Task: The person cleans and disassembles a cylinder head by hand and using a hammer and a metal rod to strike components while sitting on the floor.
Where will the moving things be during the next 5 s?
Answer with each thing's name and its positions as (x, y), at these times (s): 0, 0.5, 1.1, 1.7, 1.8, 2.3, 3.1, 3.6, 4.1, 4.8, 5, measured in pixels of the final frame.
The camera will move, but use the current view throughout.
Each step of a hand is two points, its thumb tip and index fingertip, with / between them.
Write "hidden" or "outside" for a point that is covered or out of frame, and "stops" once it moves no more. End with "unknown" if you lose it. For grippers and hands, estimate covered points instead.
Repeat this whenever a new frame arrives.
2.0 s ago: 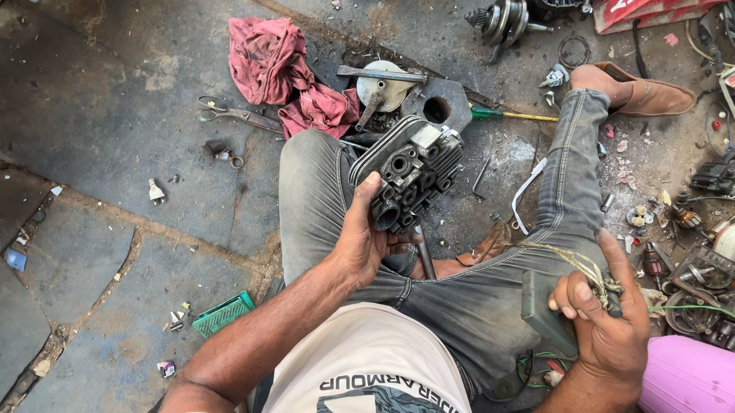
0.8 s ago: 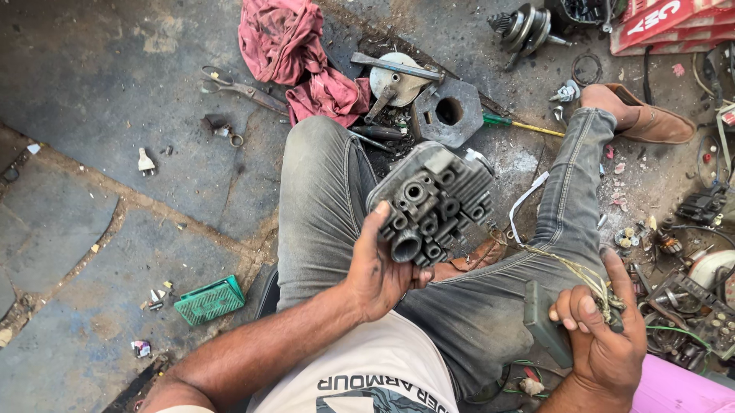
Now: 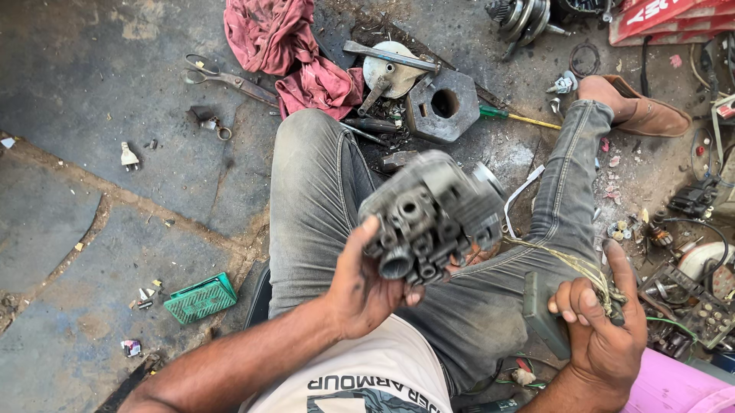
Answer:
finned metal cylinder head: (432, 217) (417, 188) (407, 161) (442, 199) (445, 206) (469, 237) (501, 264) (462, 248) (457, 263) (457, 253) (457, 253)
grey-green block with handle and twine: (549, 312) (545, 315) (547, 317) (480, 314) (481, 314) (463, 330) (464, 324) (465, 321) (484, 327) stops
left hand: (369, 217)/(430, 230) (358, 187)/(437, 206) (369, 167)/(394, 177) (411, 248)/(402, 160) (417, 253)/(405, 158) (414, 284)/(462, 183) (485, 324)/(559, 198) (431, 297)/(466, 184) (422, 298)/(441, 223) (422, 313)/(442, 220) (425, 322)/(442, 220)
right hand: (589, 290)/(602, 248) (586, 295)/(602, 249) (584, 294)/(603, 248) (475, 297)/(506, 239) (475, 299)/(510, 240) (466, 313)/(465, 291) (457, 295)/(465, 265) (449, 308)/(461, 272) (456, 322)/(467, 288) (465, 313)/(481, 269) (462, 313)/(479, 269)

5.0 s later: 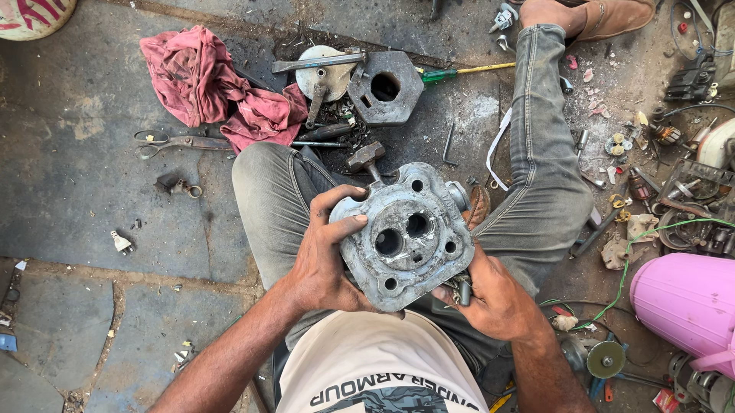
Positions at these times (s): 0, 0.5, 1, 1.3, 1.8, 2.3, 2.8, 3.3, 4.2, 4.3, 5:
finned metal cylinder head: (404, 235) (401, 228) (373, 202) (364, 185) (367, 199) (387, 205) (376, 208) (371, 208) (366, 204) stops
grey-green block with handle and twine: (457, 290) (455, 287) (476, 266) (472, 268) (470, 265) (453, 207) (390, 178) (379, 179) (381, 185) (382, 186) (559, 183)
left hand: (395, 311)/(360, 217) (391, 285)/(364, 190) (346, 239)/(347, 188) (324, 204)/(355, 192) (323, 202)/(367, 204) (338, 207)/(381, 213) (342, 208)/(390, 210) (343, 205)/(379, 203) (346, 201)/(370, 195) (346, 201)/(372, 197) (350, 235)/(343, 201)
right hand: (433, 288)/(437, 239) (436, 284)/(449, 226) (459, 269)/(475, 207) (460, 272)/(484, 202) (472, 256)/(510, 193) (485, 212)/(517, 189) (392, 188)/(416, 168) (376, 194)/(400, 169) (380, 192)/(402, 166) (383, 193)/(405, 167) (639, 151)/(623, 163)

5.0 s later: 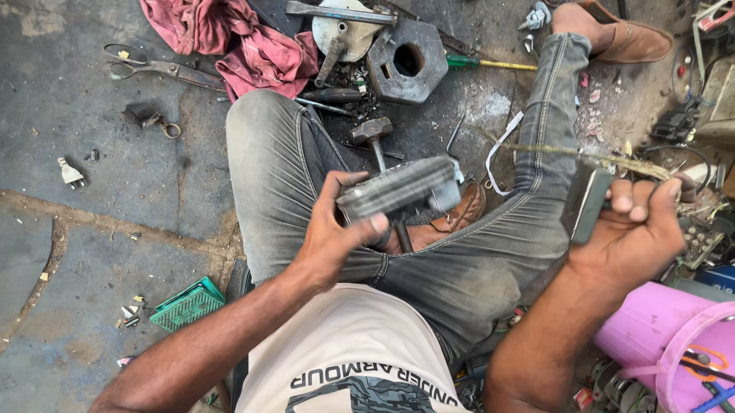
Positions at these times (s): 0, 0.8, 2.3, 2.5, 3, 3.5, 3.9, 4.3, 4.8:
finned metal cylinder head: (400, 193) (405, 214) (375, 229) (379, 228) (388, 209) (377, 194) (385, 144) (418, 59) (411, 66)
grey-green block with handle and twine: (589, 203) (461, 231) (569, 234) (560, 234) (552, 237) (549, 235) (519, 213) (501, 187) (497, 178)
left hand: (382, 226)/(371, 183) (399, 271)/(385, 194) (367, 281)/(343, 257) (365, 275)/(351, 267) (362, 250)/(374, 276) (363, 252)/(354, 231) (386, 198)/(362, 143) (420, 111)/(398, 55) (419, 124)/(382, 49)
right hand: (682, 189)/(663, 198) (481, 227)/(511, 204) (662, 233)/(633, 263) (647, 228)/(648, 226) (636, 232)/(637, 236) (626, 224)/(632, 224) (563, 191)/(578, 191) (525, 165)/(537, 166) (519, 157)/(529, 157)

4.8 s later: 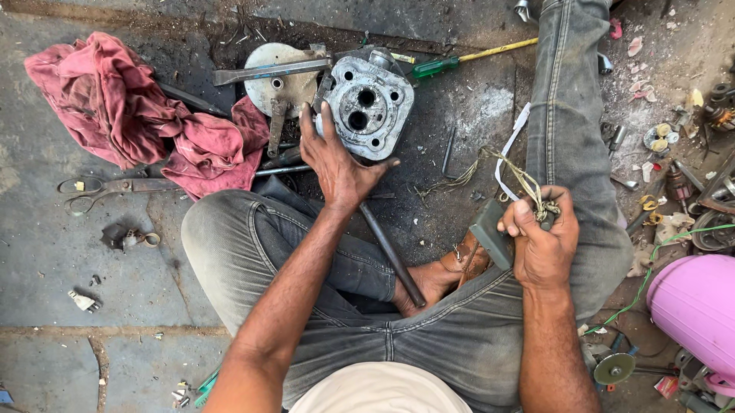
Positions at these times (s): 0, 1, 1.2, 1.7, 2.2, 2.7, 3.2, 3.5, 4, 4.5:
finned metal cylinder head: (365, 106) (377, 97) (379, 95) (391, 91) (390, 92) (378, 90) (360, 86) (365, 95) (367, 87) (374, 82)
grey-green block with handle and twine: (496, 232) (491, 219) (483, 214) (464, 199) (456, 197) (462, 199) (477, 208) (477, 210) (479, 209) (475, 200)
left hand: (397, 163)/(320, 105) (400, 146)/(346, 62) (404, 142)/(347, 66) (407, 148)/(377, 70) (402, 143)/(374, 71) (404, 138)/(342, 60) (336, 116)/(327, 56) (297, 107)/(356, 95) (319, 107)/(352, 82) (395, 132)/(338, 48)
right hand: (520, 203)/(535, 197) (503, 194)/(522, 185) (498, 188)/(517, 180) (477, 177)/(495, 168) (471, 175)/(486, 166) (478, 175)/(496, 167) (490, 185)/(508, 175) (489, 188)/(508, 176) (489, 186)/(511, 174) (492, 175)/(512, 167)

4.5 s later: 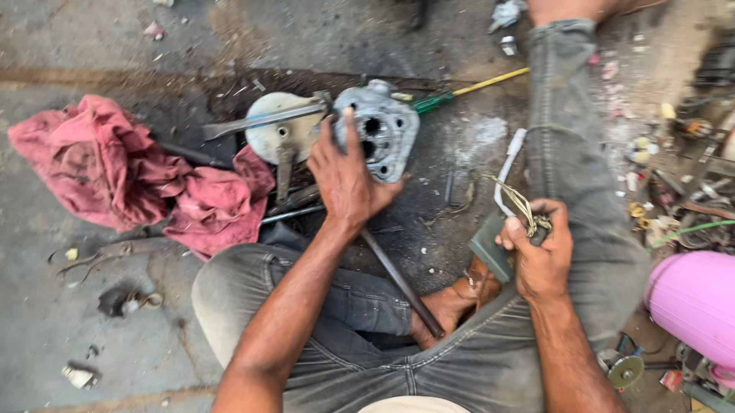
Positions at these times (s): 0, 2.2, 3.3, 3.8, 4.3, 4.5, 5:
finned metal cylinder head: (377, 131) (348, 106) stops
pink rag: (138, 172) hidden (126, 153) (123, 261) (116, 221) (77, 224) (30, 254)
left hand: (404, 178)/(342, 109) (348, 186)/(305, 159) (140, 150)/(90, 141) (94, 369)/(55, 269) (97, 244)/(52, 205) (38, 229)/outside outside
right hand: (511, 219)/(529, 208) outside (379, 301)/(377, 261) (151, 197)/(152, 168) (114, 241)/(95, 215) (108, 316)/(100, 251) (81, 323)/(89, 276)

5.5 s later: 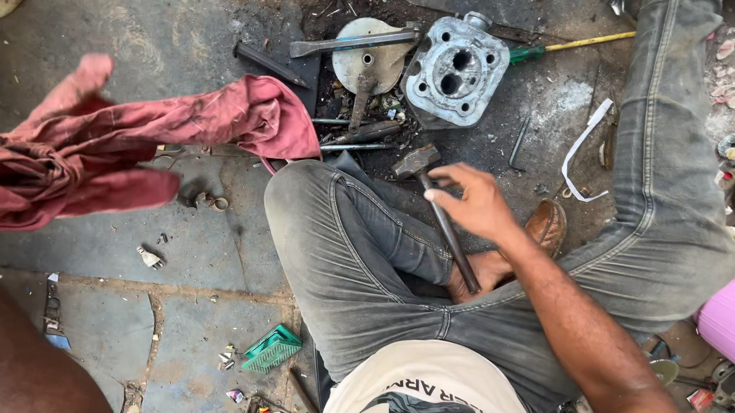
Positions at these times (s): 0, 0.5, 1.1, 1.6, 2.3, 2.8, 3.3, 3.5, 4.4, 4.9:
pink rag: (121, 143) (158, 123) (210, 100) stops
flat steel chisel: (353, 42) (353, 42) (349, 44) outside (493, 68) (555, 153) (552, 122) (552, 112) (555, 102) (565, 97)
metal-handled hammer: (436, 210) (436, 210) (436, 210) (436, 210) (439, 216) (469, 244) (565, 275) (620, 274) outside outside
left hand: (47, 111)/(57, 97) (69, 93)/(54, 69) (367, 55)/(367, 27) (379, 12)/outside (521, 68)/(525, 52) (575, 173)/(586, 159) (572, 142)/(581, 118) (571, 130)/(576, 101) (574, 117)/(573, 90) (569, 113)/(565, 85)
right hand: (426, 197)/(428, 173) (450, 201)/(452, 172) (458, 200)/(463, 176) (447, 220)/(457, 202) (427, 223)/(443, 220) (454, 225)/(456, 229) (543, 268)/(548, 276) (594, 280)/(597, 285) outside/(715, 253) outside/(732, 227)

